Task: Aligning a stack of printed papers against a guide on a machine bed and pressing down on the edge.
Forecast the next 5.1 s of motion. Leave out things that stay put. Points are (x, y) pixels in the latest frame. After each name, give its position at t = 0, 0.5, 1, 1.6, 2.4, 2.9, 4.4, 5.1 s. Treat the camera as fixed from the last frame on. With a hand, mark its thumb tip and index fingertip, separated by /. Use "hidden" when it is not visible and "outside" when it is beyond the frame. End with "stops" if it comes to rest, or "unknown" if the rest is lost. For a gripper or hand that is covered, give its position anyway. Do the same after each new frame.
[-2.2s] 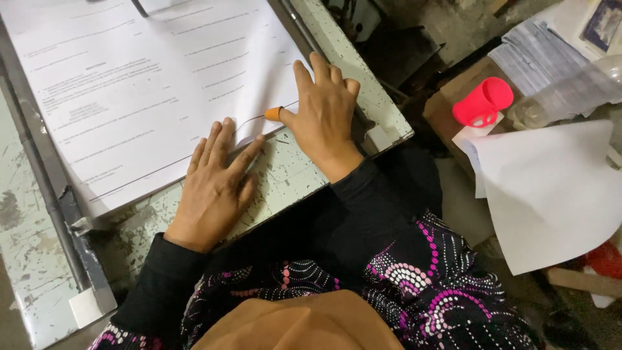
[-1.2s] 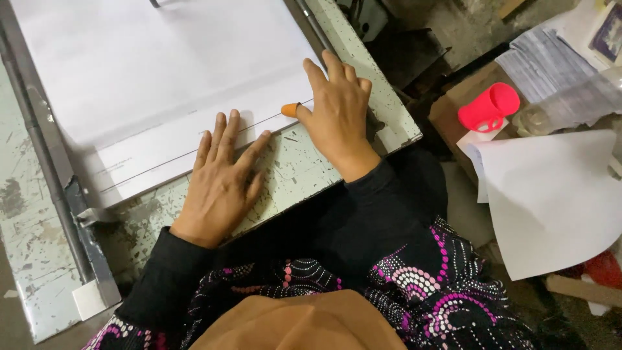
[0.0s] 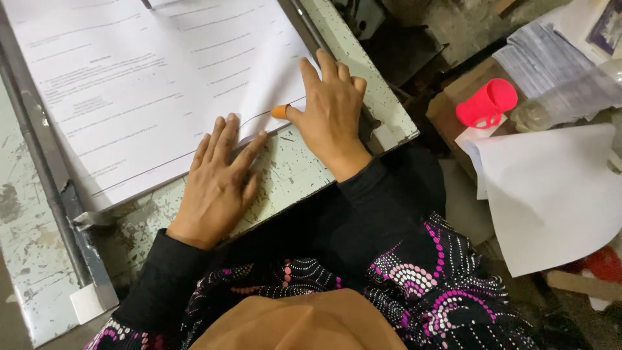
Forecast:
right hand: (275, 111)/(302, 63) (279, 112)/(301, 60) (281, 111)/(300, 60) (280, 111)/(300, 60) (283, 114)/(301, 60) (283, 114)/(299, 61) (290, 112)/(300, 61) (289, 112)/(301, 61)

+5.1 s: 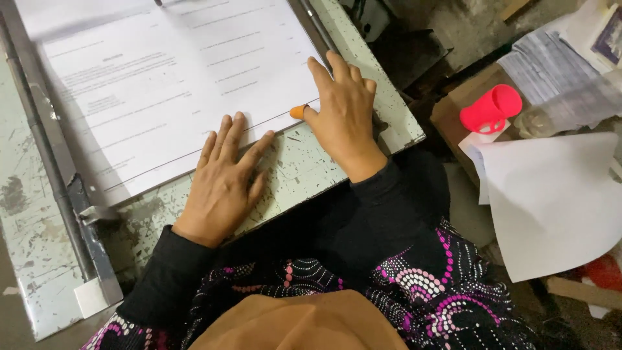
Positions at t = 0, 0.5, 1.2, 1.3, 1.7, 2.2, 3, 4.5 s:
right hand: (297, 112)/(311, 61) (287, 108)/(313, 61) (292, 111)/(332, 49) (293, 111)/(332, 50) (295, 113)/(328, 51) (294, 110)/(325, 53) (288, 115)/(318, 58) (295, 112)/(319, 59)

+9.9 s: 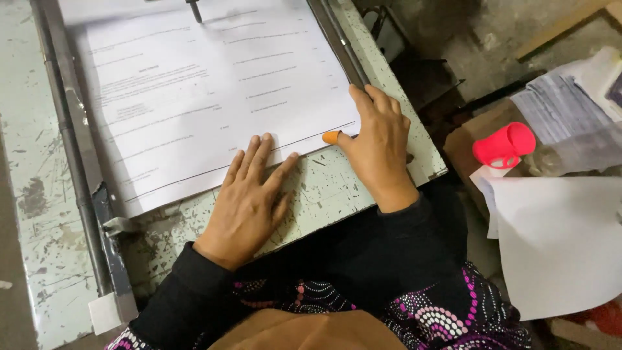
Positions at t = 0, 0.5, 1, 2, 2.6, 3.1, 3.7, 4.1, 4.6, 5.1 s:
right hand: (329, 137)/(353, 90) (328, 135)/(350, 88) (326, 133)/(351, 89) (324, 134)/(352, 90) stops

